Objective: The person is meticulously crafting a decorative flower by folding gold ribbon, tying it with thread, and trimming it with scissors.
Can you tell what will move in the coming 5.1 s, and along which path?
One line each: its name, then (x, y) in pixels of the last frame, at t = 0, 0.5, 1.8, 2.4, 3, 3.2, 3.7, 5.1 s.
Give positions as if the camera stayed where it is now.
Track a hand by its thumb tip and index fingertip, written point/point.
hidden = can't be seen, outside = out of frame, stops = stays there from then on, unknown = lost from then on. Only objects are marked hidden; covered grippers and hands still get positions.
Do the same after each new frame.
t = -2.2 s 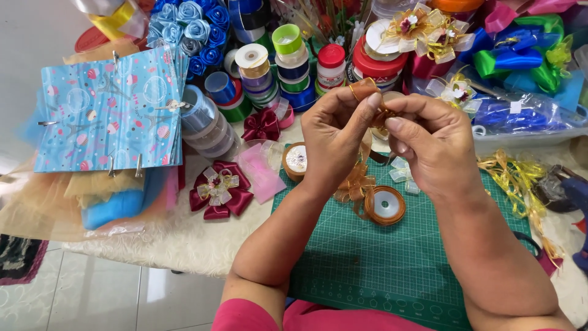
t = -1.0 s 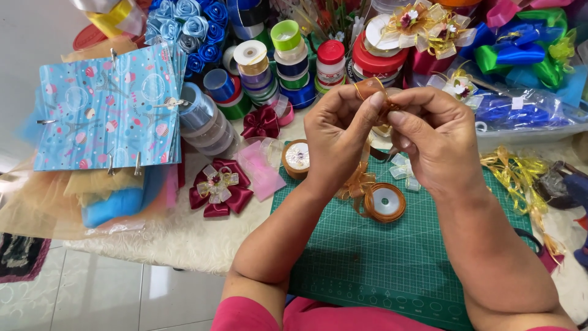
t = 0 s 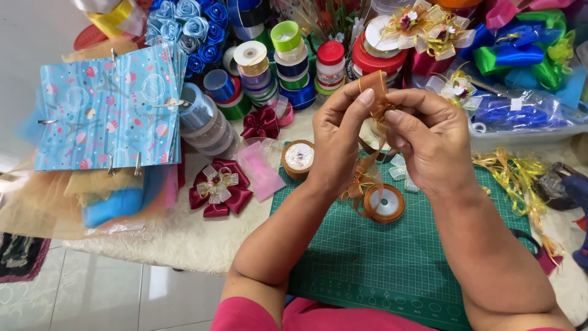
left hand: (369, 96)/(378, 79) (378, 102)/(377, 92) (379, 101)/(379, 90) (368, 93)/(378, 83) (380, 101)/(380, 88) (377, 99)/(376, 91) (373, 97)/(373, 92) (379, 103)/(381, 92)

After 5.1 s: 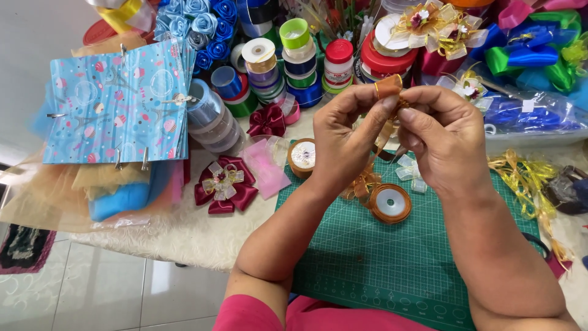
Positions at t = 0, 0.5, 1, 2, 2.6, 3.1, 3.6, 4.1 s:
left hand: (391, 102)/(392, 91) (386, 97)/(381, 97) (387, 99)/(381, 99) (389, 101)/(388, 87) (391, 101)/(389, 90) (389, 97)/(390, 90) (388, 97)/(384, 97) (392, 100)/(390, 102)

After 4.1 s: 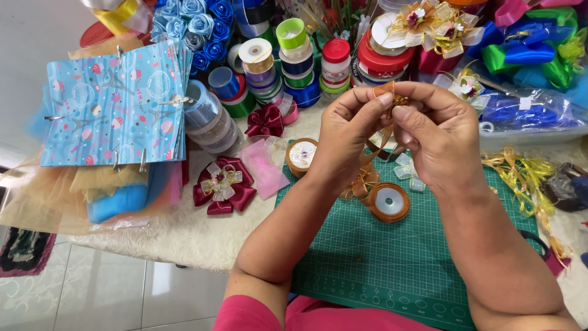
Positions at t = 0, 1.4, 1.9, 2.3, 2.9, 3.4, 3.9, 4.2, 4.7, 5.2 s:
left hand: (388, 99)/(386, 101) (387, 100)/(386, 92) (383, 96)/(384, 94) (387, 99)/(374, 105) (381, 95)/(384, 82) (386, 97)/(388, 87) (382, 95)/(380, 99) (375, 93)/(372, 101) (378, 94)/(370, 103) (383, 97)/(372, 93)
right hand: (398, 109)/(395, 87) (402, 108)/(399, 92) (397, 112)/(397, 98) (397, 110)/(395, 93) (397, 110)/(395, 95) (400, 109)/(398, 94) (396, 109)/(395, 95) stops

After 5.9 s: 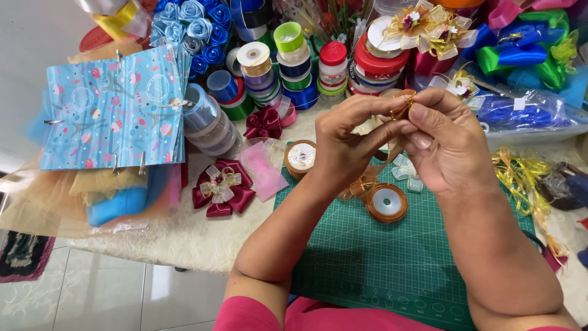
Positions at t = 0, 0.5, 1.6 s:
gold ribbon flower: (401, 107) (391, 98) (419, 137)
left hand: (409, 127)/(404, 102) (389, 110)/(391, 96) (412, 139)/(419, 132)
right hand: (415, 110)/(420, 104) (396, 125)/(405, 97) (433, 117)/(426, 118)

